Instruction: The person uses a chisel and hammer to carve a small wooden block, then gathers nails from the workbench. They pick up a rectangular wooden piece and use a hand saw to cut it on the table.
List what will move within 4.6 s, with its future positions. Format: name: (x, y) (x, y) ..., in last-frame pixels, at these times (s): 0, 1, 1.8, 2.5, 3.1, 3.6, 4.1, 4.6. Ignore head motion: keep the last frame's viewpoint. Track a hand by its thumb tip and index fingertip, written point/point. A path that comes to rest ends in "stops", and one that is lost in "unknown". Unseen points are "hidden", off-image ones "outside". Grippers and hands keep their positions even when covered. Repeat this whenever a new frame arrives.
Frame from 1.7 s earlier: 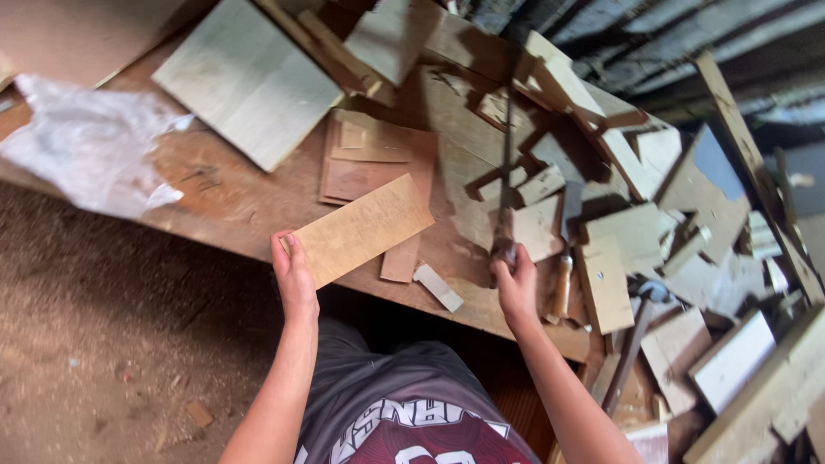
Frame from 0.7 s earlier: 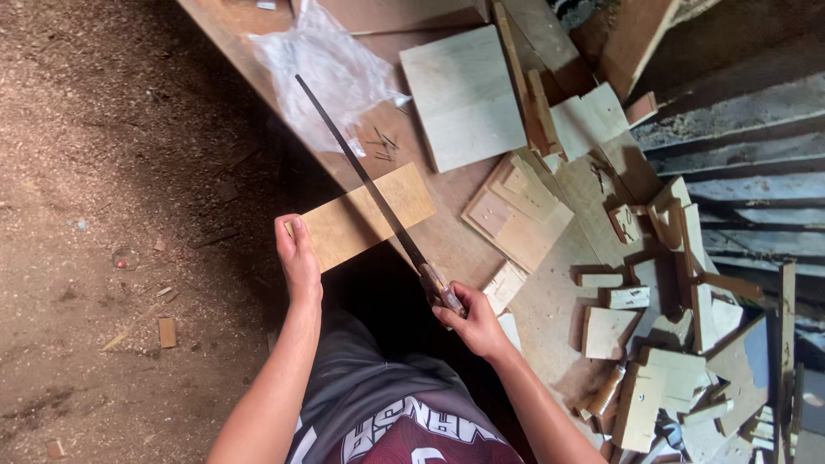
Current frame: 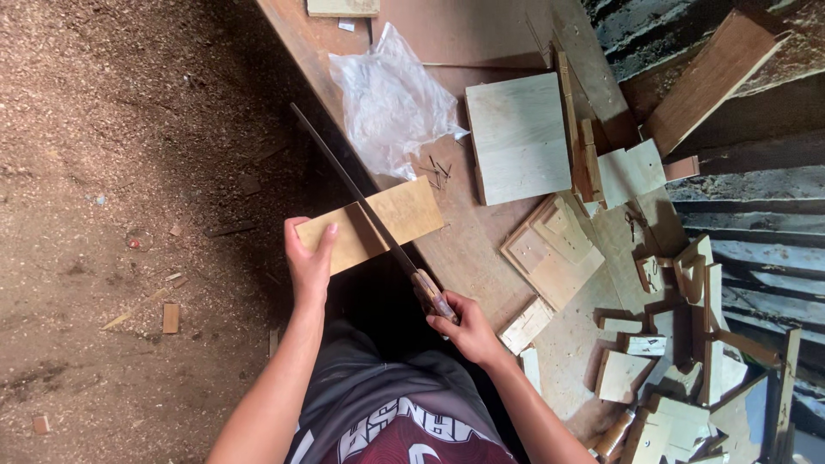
rectangular tan plywood piece: (371, 224) (402, 211) (338, 202) (322, 200) (316, 205) (319, 202) stops
hand saw with wooden handle: (382, 229) (430, 223) (359, 223) (344, 234) stops
left hand: (333, 224)/(316, 222) (364, 208)/(341, 206) (313, 213)/(252, 203) (292, 207)/(249, 185) (292, 212)/(256, 201) (293, 209)/(260, 198) (292, 204)/(262, 189) (295, 203)/(266, 190)
right hand: (429, 319)/(437, 319) (460, 317)/(463, 313) (394, 319)/(404, 316) (370, 370)/(374, 315) (393, 314)/(402, 317) (389, 316)/(397, 322) (381, 317)/(384, 315) (380, 321)/(386, 324)

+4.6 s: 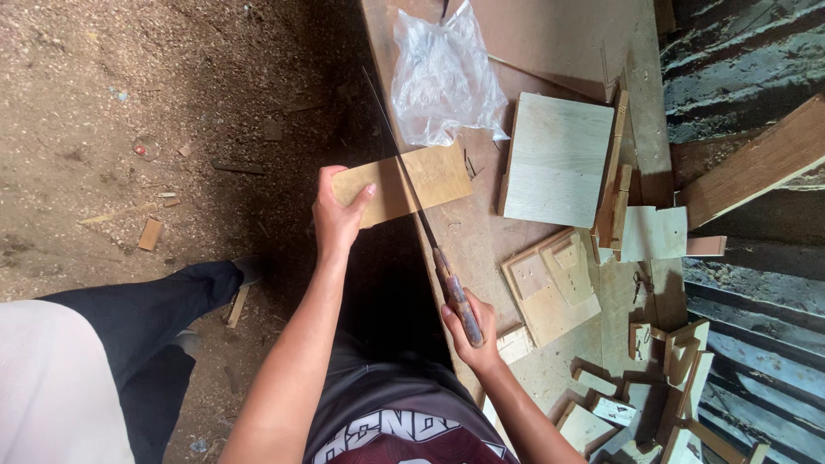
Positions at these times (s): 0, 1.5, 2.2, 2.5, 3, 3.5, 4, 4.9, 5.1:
hand saw with wooden handle: (423, 215) (420, 205) (421, 210) (420, 210) (415, 206) (420, 198) (417, 203) stops
right hand: (444, 306)/(449, 310) (444, 297)/(451, 301) (445, 301)/(452, 304) (442, 299)/(450, 303) (444, 295)/(447, 297) (451, 284)/(455, 290) (444, 289)/(453, 295) (450, 299)/(456, 302) (449, 297)/(455, 301)

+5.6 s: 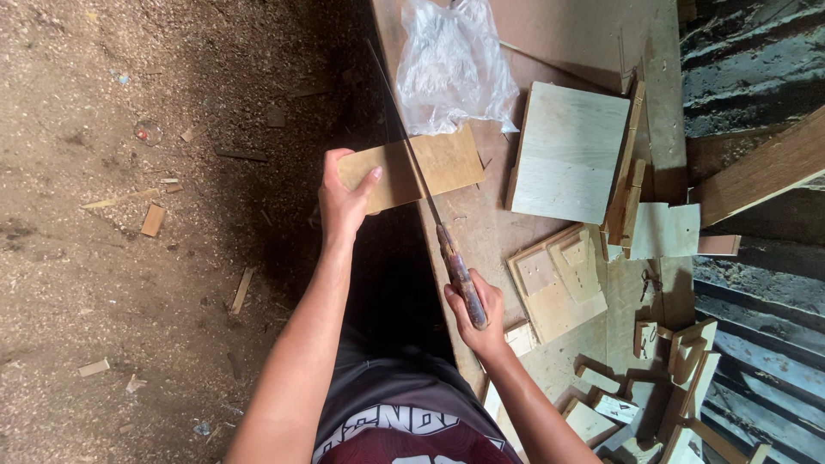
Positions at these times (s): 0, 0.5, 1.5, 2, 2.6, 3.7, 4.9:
left hand: (379, 170)/(353, 155) (376, 164)/(351, 154) (393, 126)/(378, 166) (393, 122)/(377, 160) (391, 122)/(374, 162) stops

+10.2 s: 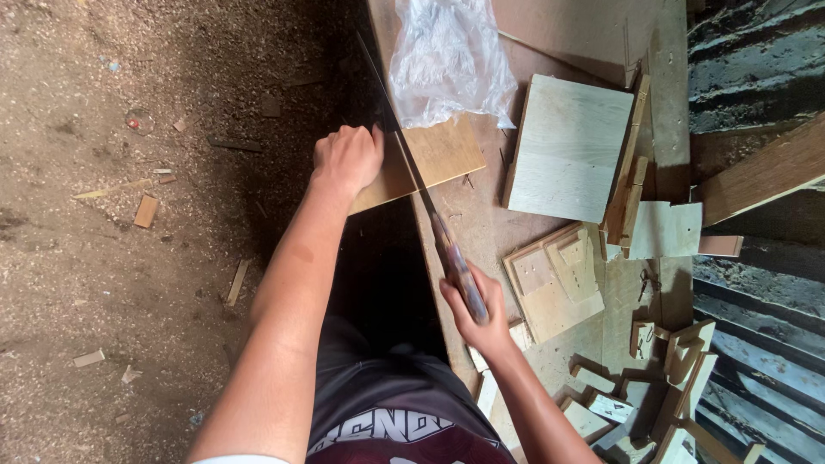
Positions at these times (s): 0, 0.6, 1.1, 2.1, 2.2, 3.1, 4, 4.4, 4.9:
rectangular tan plywood piece: (409, 162) (411, 167) (408, 170) (411, 177) (411, 177) (410, 175) (406, 174) (405, 179) (403, 180)
hand saw with wooden handle: (421, 184) (418, 178) (415, 182) (424, 203) (418, 189) (426, 215) (426, 217) (418, 203) (410, 199)
right hand: (443, 282)/(450, 285) (437, 279)/(443, 279) (435, 281)/(442, 284) (440, 300)/(445, 300) (435, 287)/(442, 290) (446, 313)/(450, 313) (447, 319)/(453, 319) (436, 309)/(445, 311) (426, 303)/(435, 306)

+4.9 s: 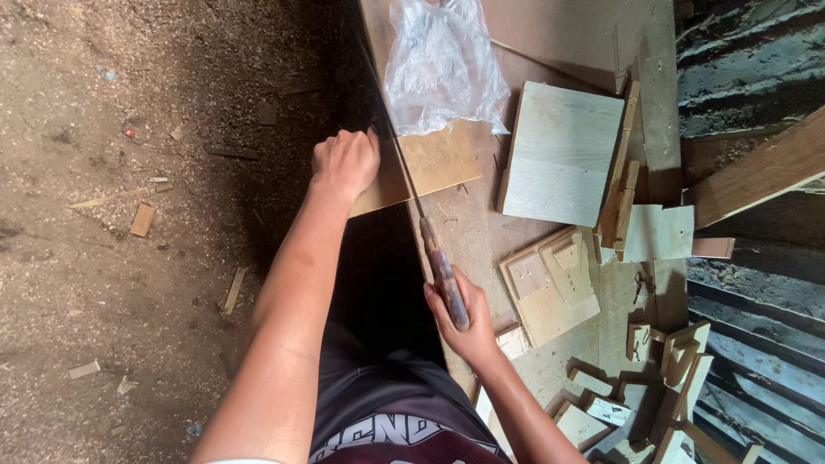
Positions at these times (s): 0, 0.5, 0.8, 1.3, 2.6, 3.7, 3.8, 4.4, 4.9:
hand saw with wooden handle: (412, 187) (412, 174) (425, 209) (423, 205) (414, 179) (415, 193) (406, 176) (409, 170) (412, 167)
right hand: (429, 290)/(438, 293) (431, 271)/(442, 275) (450, 310)/(458, 310) (446, 308)/(456, 310) (433, 272)/(438, 268) (432, 286)/(438, 279) (423, 270)/(432, 271) (425, 266)/(435, 265) (433, 263)/(440, 259)

